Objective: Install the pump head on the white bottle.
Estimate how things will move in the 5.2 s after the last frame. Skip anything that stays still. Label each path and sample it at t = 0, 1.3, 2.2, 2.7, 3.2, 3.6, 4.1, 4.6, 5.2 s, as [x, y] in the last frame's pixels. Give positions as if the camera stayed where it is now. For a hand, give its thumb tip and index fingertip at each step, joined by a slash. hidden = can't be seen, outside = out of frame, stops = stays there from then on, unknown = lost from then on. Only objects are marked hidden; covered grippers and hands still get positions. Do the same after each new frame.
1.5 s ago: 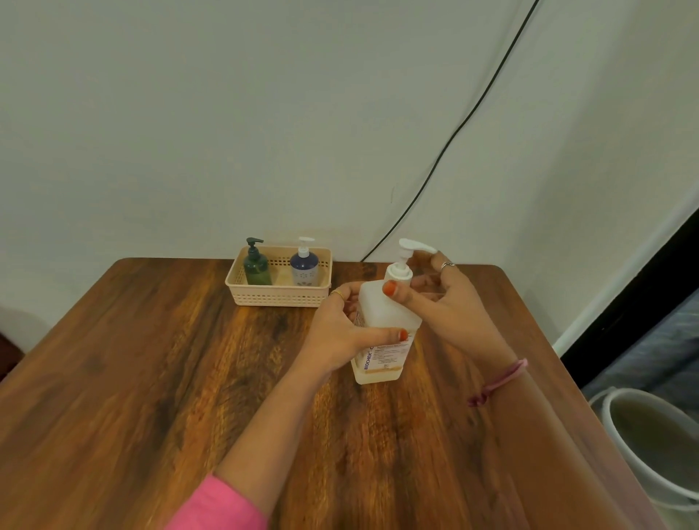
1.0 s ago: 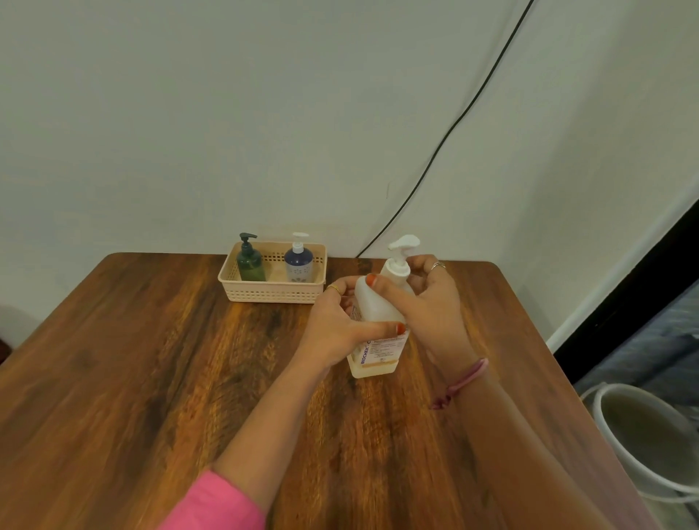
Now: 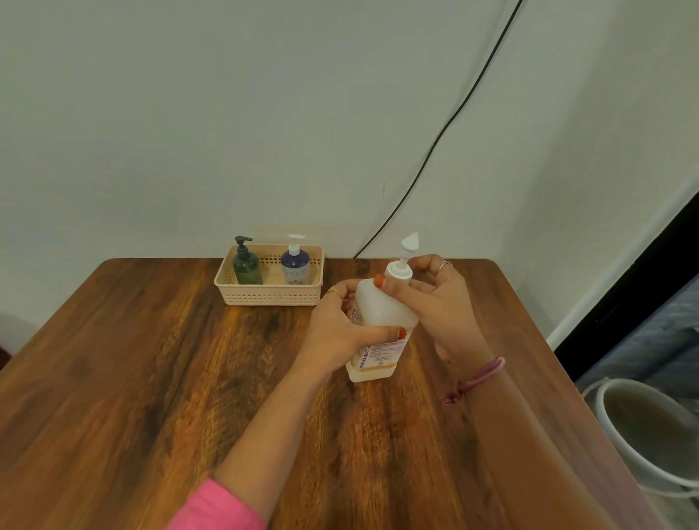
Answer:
white pump head: [404, 258] [400, 254] [397, 252] [396, 253] [398, 254] [400, 252] [396, 255] [399, 256] [389, 253]
right hand: [380, 283]/[397, 264] [383, 288]/[399, 261] [387, 286]/[399, 258] [380, 286]/[381, 256] [379, 283]/[385, 259] [387, 282]/[384, 258] [376, 291]/[381, 257] [367, 286]/[386, 264] [370, 281]/[382, 252]

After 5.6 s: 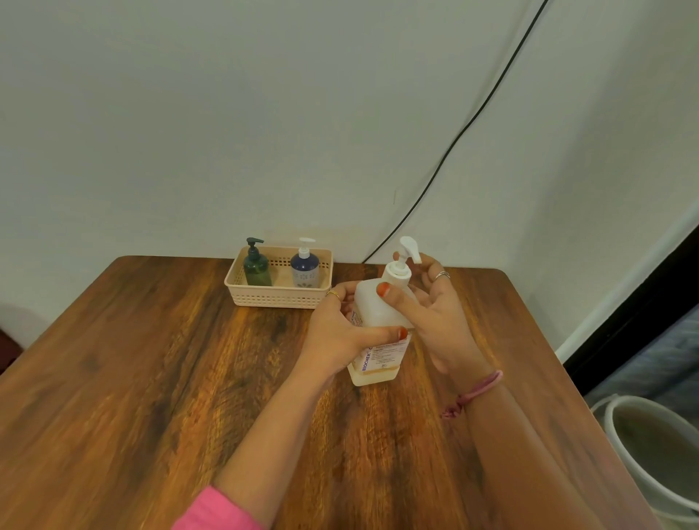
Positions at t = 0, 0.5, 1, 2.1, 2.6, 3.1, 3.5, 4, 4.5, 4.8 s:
white translucent bottle: [380, 325] [382, 328] [381, 332] [370, 340] [363, 341] [365, 343] [367, 340] [360, 332] [363, 325] [362, 309]
white pump head: [403, 259] [403, 262] [404, 265] [396, 277] [383, 275] [388, 275] [386, 271] [375, 265] [377, 263] [380, 260]
left hand: [403, 334]/[370, 288] [405, 337]/[371, 290] [405, 341]/[372, 293] [394, 351]/[360, 300] [388, 350]/[353, 301] [389, 352]/[356, 301] [390, 346]/[354, 302] [380, 343]/[351, 296] [377, 336]/[356, 292] [373, 319]/[354, 277]
right hand: [382, 288]/[398, 259] [386, 291]/[392, 265] [385, 294]/[393, 271] [371, 308]/[389, 277] [363, 306]/[370, 272] [368, 307]/[369, 277] [361, 301]/[374, 282] [376, 294]/[367, 274] [371, 296]/[374, 271] [381, 300]/[376, 288]

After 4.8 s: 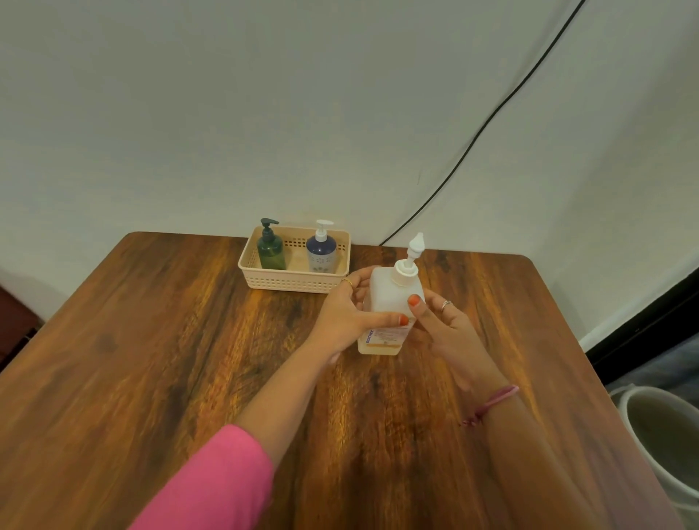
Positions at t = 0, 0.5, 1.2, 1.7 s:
white translucent bottle: [390, 308] [389, 268] [387, 257] [385, 258]
white pump head: [412, 255] [405, 227] [392, 229] [390, 231]
left hand: [403, 321]/[381, 271] [398, 270]/[377, 243] [379, 261]/[373, 247] [377, 267]/[368, 250]
right hand: [413, 301]/[405, 285] [402, 258]/[402, 252] [395, 250]/[393, 245] [392, 253]/[398, 250]

